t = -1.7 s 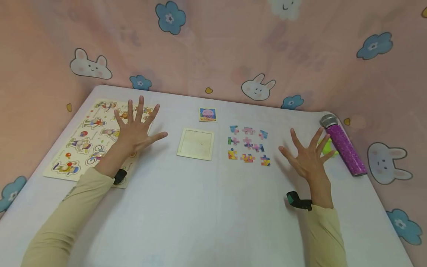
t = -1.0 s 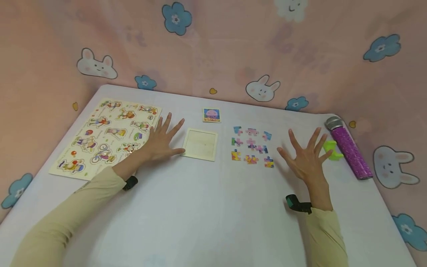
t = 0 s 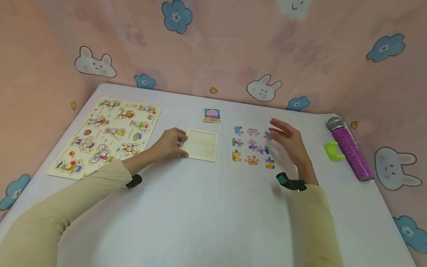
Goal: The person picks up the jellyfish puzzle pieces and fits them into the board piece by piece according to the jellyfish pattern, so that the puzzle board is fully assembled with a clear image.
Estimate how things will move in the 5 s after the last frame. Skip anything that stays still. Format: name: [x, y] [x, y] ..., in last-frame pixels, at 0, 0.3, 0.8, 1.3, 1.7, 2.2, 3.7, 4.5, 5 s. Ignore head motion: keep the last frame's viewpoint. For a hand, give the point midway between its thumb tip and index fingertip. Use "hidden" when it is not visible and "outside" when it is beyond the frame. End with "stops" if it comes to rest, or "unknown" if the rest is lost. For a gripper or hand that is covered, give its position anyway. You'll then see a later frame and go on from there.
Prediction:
blue corner puzzle piece: [238, 131] [238, 131] [238, 131] [238, 130] [237, 130] [233, 130] [210, 134] [197, 135] [194, 135]
right hand: [276, 126] [263, 125] [251, 127] [247, 128] [246, 129] [243, 129] [221, 132] [208, 135] [204, 134]

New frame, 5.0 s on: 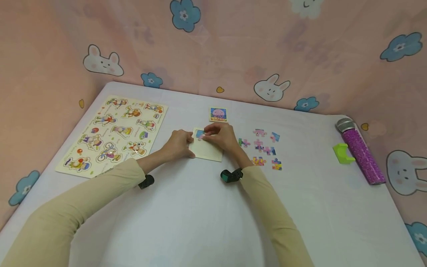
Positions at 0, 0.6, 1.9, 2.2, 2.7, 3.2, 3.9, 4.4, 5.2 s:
right hand: [210, 134] [209, 133] [228, 131] [242, 129] [263, 126] [269, 130] stops

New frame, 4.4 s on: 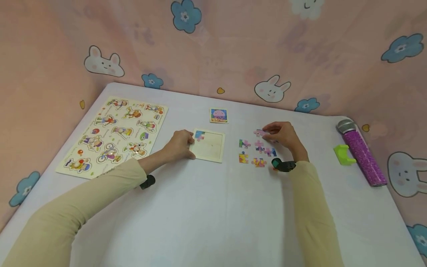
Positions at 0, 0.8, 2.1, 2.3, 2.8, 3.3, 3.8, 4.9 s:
pink jellyfish face puzzle piece: [261, 133] [258, 131] [250, 129] [246, 130] [235, 131] [222, 133] [211, 135] [208, 136]
right hand: [269, 133] [267, 131] [259, 130] [256, 131] [245, 131] [232, 134] [221, 134] [217, 137]

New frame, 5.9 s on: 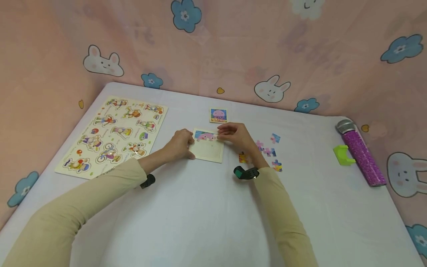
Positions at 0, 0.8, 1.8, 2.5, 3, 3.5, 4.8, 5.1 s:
blue corner puzzle piece: [275, 138] [275, 138] [275, 138] [276, 138] [276, 139] [273, 139] [243, 135] [238, 136]
right hand: [224, 132] [254, 129] [285, 136] [285, 137] [287, 138] [284, 138] [253, 134] [247, 134]

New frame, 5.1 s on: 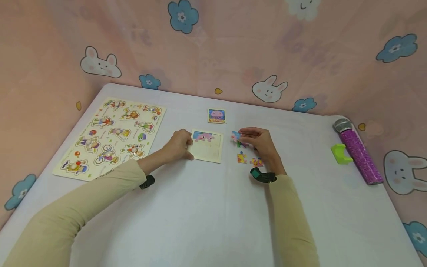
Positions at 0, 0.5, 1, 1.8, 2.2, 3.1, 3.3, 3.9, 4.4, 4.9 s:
blue corner puzzle piece: [236, 136] [227, 136] [218, 137] stops
right hand: [245, 134] [237, 133] [228, 135] [225, 136] [224, 137] [236, 135] [246, 137] [252, 143] stops

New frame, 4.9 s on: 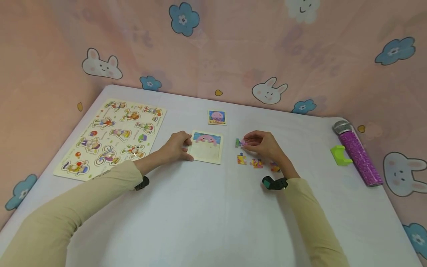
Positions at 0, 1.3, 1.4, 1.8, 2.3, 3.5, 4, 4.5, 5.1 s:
green and pink puzzle piece: [241, 143] [219, 143] [216, 142] [207, 142] [199, 143] stops
right hand: [250, 143] [229, 142] [227, 142] [218, 142] [209, 142] [206, 142] [212, 138] [231, 138] [257, 136]

